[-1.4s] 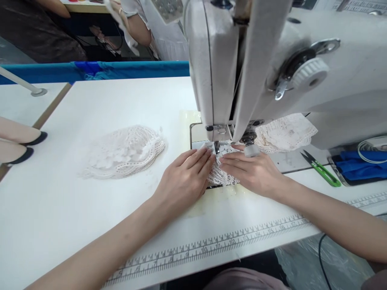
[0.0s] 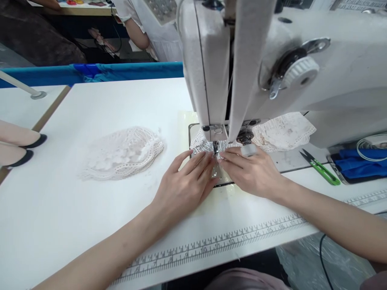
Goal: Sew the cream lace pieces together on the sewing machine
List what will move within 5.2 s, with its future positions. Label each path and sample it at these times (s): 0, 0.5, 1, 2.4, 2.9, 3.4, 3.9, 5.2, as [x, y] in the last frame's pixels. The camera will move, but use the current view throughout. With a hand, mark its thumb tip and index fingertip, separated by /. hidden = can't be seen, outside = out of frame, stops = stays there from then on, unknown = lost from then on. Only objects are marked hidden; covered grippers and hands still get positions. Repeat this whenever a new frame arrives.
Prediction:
cream lace piece: [209, 148] [205, 143] [203, 135] [211, 174] [208, 179] [207, 182] [208, 184] [207, 208]
left hand: [217, 176]/[219, 161] [216, 173]/[217, 157] [214, 164]/[212, 145] [226, 182]/[216, 176] [215, 176]/[205, 181] [202, 177]/[212, 177] [204, 177]/[215, 178] [207, 187]/[217, 186]
right hand: [229, 165]/[220, 162] [224, 165]/[221, 158] [224, 165]/[221, 158] [220, 180]/[220, 171] [222, 175]/[216, 168] [227, 175]/[220, 173] [226, 176]/[220, 177] [229, 186]/[227, 194]

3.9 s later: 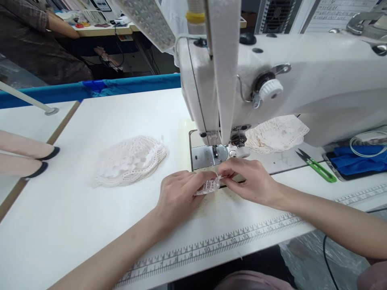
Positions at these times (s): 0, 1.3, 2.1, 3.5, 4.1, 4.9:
cream lace piece: [208, 186] [208, 209] [206, 169] [207, 162] [208, 162] [211, 161]
left hand: [204, 180]/[214, 180] [208, 189]/[217, 188] [218, 180]/[223, 168] [215, 173]/[221, 163] [196, 175]/[205, 179] [215, 168]/[215, 172]
right hand: [225, 178]/[219, 179] [227, 187]/[226, 194] [228, 161]/[222, 160] [231, 162]/[223, 158] [225, 170]/[221, 169] [224, 160]/[223, 164]

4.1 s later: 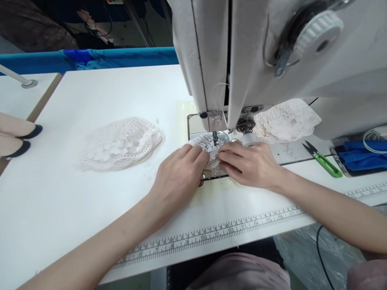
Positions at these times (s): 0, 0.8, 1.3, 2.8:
cream lace piece: [207, 150] [210, 149] [202, 146] [198, 139]
left hand: [194, 163]/[203, 167] [214, 156]/[214, 161] [211, 167]/[219, 159] [214, 163]/[219, 152]
right hand: [225, 159]/[221, 158] [225, 149]/[223, 153] [230, 153]/[226, 160] [233, 148]/[223, 150]

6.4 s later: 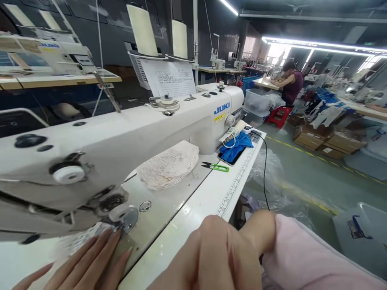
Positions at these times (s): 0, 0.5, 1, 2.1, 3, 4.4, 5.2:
cream lace piece: hidden hidden [88, 240] [102, 277] [115, 267] [132, 240] [128, 231]

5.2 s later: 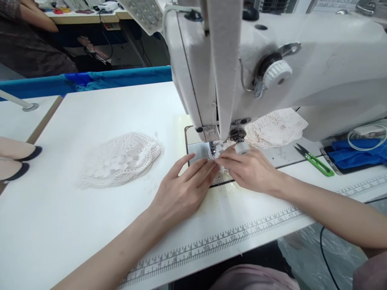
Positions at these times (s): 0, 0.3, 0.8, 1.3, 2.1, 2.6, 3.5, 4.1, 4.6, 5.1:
cream lace piece: [221, 157] [218, 156] [216, 153] [216, 152] [215, 148] [214, 148] [200, 146] [212, 172] [162, 229] [25, 233]
left hand: [206, 179]/[222, 170] [207, 182]/[221, 172] [208, 181]/[221, 172] [207, 175]/[219, 165] [209, 169]/[211, 160] [210, 167]/[211, 154] [208, 164]/[209, 150] [210, 173]/[216, 160] [195, 191]/[191, 189] [47, 199]/[50, 203]
right hand: [230, 162]/[219, 162] [230, 164]/[222, 168] [229, 164]/[220, 167] [231, 161]/[218, 161] [228, 161]/[218, 161] [229, 159]/[217, 158] [231, 155]/[220, 148] [223, 168]/[221, 172] [215, 198]/[204, 187] [119, 192]/[130, 188]

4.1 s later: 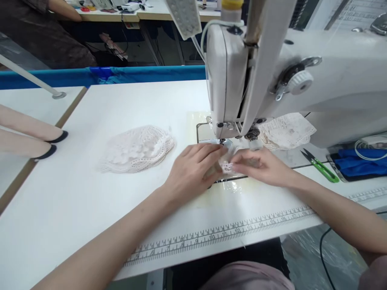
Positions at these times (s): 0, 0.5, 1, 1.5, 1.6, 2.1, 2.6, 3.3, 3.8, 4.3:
cream lace piece: [226, 164] [192, 197] [91, 188] [118, 156] [123, 156] [152, 141] [140, 147] stops
cream lace piece: [286, 131] [286, 131] [286, 131] [286, 131] [286, 131] [286, 131] [276, 129] [235, 202] [228, 188] [226, 189]
left hand: [220, 167]/[226, 155] [211, 178]/[206, 177] [86, 172]/[86, 177] [112, 169]/[114, 167] [116, 172]/[117, 173] [160, 146]/[158, 128] [204, 163]/[216, 142] [218, 167]/[215, 175] [221, 170]/[216, 171] [213, 168]/[213, 174]
right hand: [233, 162]/[231, 167] [226, 187]/[216, 177] [147, 172]/[153, 170] [159, 153]/[156, 156] [160, 155]/[156, 158] [178, 183]/[168, 164] [285, 135]/[282, 133] [216, 193]/[217, 193] [231, 168]/[231, 167] [232, 168]/[228, 166]

